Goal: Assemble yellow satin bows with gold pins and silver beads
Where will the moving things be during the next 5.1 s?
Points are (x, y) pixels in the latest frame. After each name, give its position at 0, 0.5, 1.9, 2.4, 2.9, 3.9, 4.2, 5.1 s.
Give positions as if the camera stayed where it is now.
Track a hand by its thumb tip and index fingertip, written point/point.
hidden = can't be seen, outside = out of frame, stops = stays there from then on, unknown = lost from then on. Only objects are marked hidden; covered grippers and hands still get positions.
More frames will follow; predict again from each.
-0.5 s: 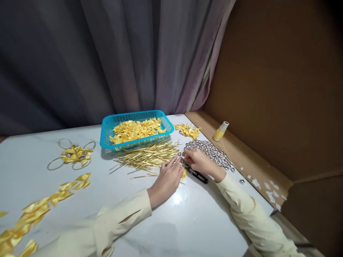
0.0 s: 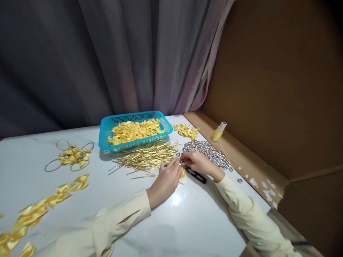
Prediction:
yellow satin bow: (183, 173) (183, 173) (173, 162) (153, 145) (161, 149) outside outside (136, 214)
silver bead: (178, 154) (178, 154) (204, 133) (209, 103) (172, 140) hidden hidden hidden
needle with thread: (181, 157) (181, 156) (199, 130) (205, 75) (163, 130) outside outside (145, 199)
left hand: (181, 170)/(185, 165) (181, 170)/(184, 165) (171, 155)/(169, 165) (143, 139)/(146, 155) (155, 139)/(163, 151) unknown
right hand: (184, 163)/(181, 163) (186, 164)/(184, 164) (207, 134)/(207, 130) (218, 112)/(207, 87) (172, 129)/(168, 123) (44, 249)/(47, 243) outside (151, 204)/(151, 204)

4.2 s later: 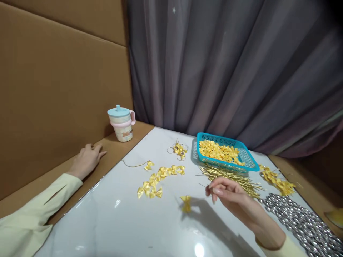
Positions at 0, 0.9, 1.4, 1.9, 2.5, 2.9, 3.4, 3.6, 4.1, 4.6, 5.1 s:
yellow satin bow: (186, 203) (229, 207) (229, 207) (229, 207) (229, 207) (229, 207) (229, 207) (229, 207) (237, 209) (239, 208) (255, 210)
silver bead: hidden hidden (243, 187) (245, 186) (253, 198) (251, 198) (256, 202) hidden hidden hidden (322, 181)
needle with thread: (203, 186) (253, 202) (256, 194) (258, 195) (255, 199) (253, 199) (267, 196) (273, 194) (277, 196) (287, 194) (322, 179)
left hand: (109, 147)/(102, 152) (236, 195)/(231, 198) (247, 181)/(246, 187) (252, 181)/(248, 188) (258, 193)/(254, 199) (260, 195)/(254, 186) (263, 209)/(255, 190) (242, 218)/(241, 197) (244, 222)/(240, 210) (243, 209)/(242, 213) (261, 204)/(258, 210)
right hand: (216, 191)/(213, 189) (261, 210)/(259, 211) (265, 201)/(259, 201) (265, 202)/(262, 204) (258, 202)/(254, 194) (254, 202)/(251, 192) (261, 202)/(258, 199) (278, 197)/(274, 194) (286, 202)/(280, 196) (295, 201)/(290, 196) (331, 186)/(327, 182)

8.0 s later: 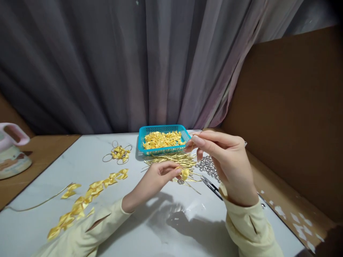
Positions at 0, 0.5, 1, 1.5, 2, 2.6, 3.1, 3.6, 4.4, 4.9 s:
yellow satin bow: (184, 174) (189, 180) (188, 179) (190, 180) (189, 183) (189, 184) (189, 182) (188, 182) (189, 182) (194, 175)
silver bead: (181, 181) (185, 181) (185, 180) (187, 183) hidden hidden (188, 185) (188, 181) (185, 174) hidden
needle with thread: (190, 138) (192, 130) (204, 127) (204, 125) (202, 120) (204, 119) (209, 117) (213, 115) (199, 124) (209, 134)
left hand: (183, 169)/(185, 171) (188, 173)/(190, 178) (187, 174)/(189, 178) (188, 174)/(192, 177) (192, 185)/(192, 181) (192, 186)/(190, 183) (189, 178)/(190, 183) (186, 179)/(187, 182) (186, 178)/(186, 172) (193, 170)/(196, 171)
right hand: (194, 141)/(192, 141) (196, 134)/(193, 132) (207, 130)/(204, 128) (207, 129)/(204, 127) (206, 124)/(203, 121) (208, 123)/(205, 119) (213, 122)/(210, 118) (217, 120)/(214, 117) (200, 127)/(197, 127) (210, 139)/(209, 135)

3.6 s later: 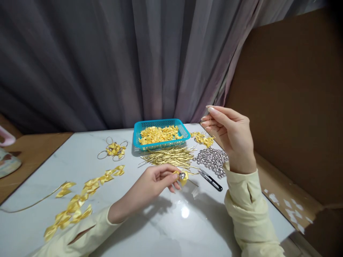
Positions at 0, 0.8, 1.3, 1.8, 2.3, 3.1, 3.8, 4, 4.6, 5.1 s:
yellow satin bow: (182, 177) (183, 177) (188, 170) (210, 152) (208, 141) (170, 145) (157, 150) (172, 159) (185, 163) (187, 169)
needle with thread: (207, 107) (193, 117) (204, 127) hidden hidden hidden hidden (197, 210) (210, 208) (211, 194)
left hand: (181, 174)/(182, 177) (180, 173)/(180, 167) (187, 165)/(191, 166) (213, 151)/(214, 153) (211, 142)/(212, 144) (165, 149)/(170, 145) (160, 165)/(166, 152) (171, 159)/(174, 160) (182, 161)/(185, 158) (186, 167)/(188, 171)
right hand: (212, 112)/(208, 108) (194, 121)/(192, 120) (205, 133)/(204, 128) (211, 163)/(207, 155) (207, 156)/(203, 161) (217, 174)/(214, 179) unknown

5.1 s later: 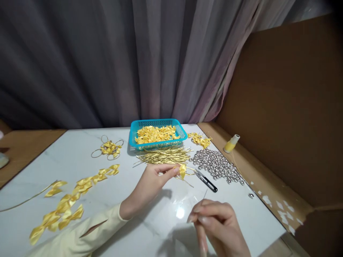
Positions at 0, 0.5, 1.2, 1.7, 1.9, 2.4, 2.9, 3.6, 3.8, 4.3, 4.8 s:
yellow satin bow: (182, 171) (184, 179) (179, 182) (184, 203) (185, 203) (187, 214) (188, 202) (186, 201) (178, 189) (184, 195) (190, 203)
needle with thread: (204, 196) (215, 167) (219, 158) (211, 136) (209, 131) (203, 128) (243, 113) (233, 113) (230, 114) (228, 114) (226, 115)
left hand: (181, 169)/(183, 172) (182, 176)/(187, 178) (177, 174)/(176, 181) (183, 203)/(184, 203) (184, 205)/(184, 208) (187, 216)/(187, 219) (185, 195)/(184, 204) (185, 196)/(183, 206) (183, 204)/(179, 201) (188, 196)/(181, 207) (190, 201)/(191, 204)
right hand: (204, 220)/(201, 216) (221, 174)/(218, 164) (220, 161)/(223, 167) (215, 144)/(214, 138) (215, 138)/(212, 132) (206, 137)/(206, 131) (241, 130)/(242, 125) (236, 126)/(236, 124) (232, 127)/(230, 126) (231, 127)/(232, 124) (231, 128)/(228, 125)

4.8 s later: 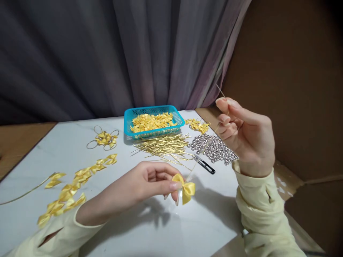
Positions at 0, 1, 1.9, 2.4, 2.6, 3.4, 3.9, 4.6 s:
yellow satin bow: (183, 187) (194, 174) (202, 162) (203, 161) (203, 161) (203, 161) (195, 160) (177, 167)
needle with thread: (221, 91) (206, 141) (202, 148) (203, 148) (203, 149) (197, 149) (198, 142) (205, 87)
silver bead: hidden hidden (199, 149) (199, 149) (199, 149) (197, 148) (197, 143) (196, 93)
left hand: (184, 185)/(185, 188) (197, 173)/(196, 179) (201, 160)/(202, 163) (202, 160)/(203, 162) (203, 159)/(203, 163) (203, 160)/(204, 163) (195, 158)/(196, 162) (175, 164)/(178, 173)
right hand: (227, 106)/(224, 103) (204, 141)/(206, 143) (214, 148)/(212, 152) (214, 148)/(212, 153) (213, 149)/(210, 154) (204, 153)/(200, 154) (197, 144)/(201, 146) (215, 77)/(230, 86)

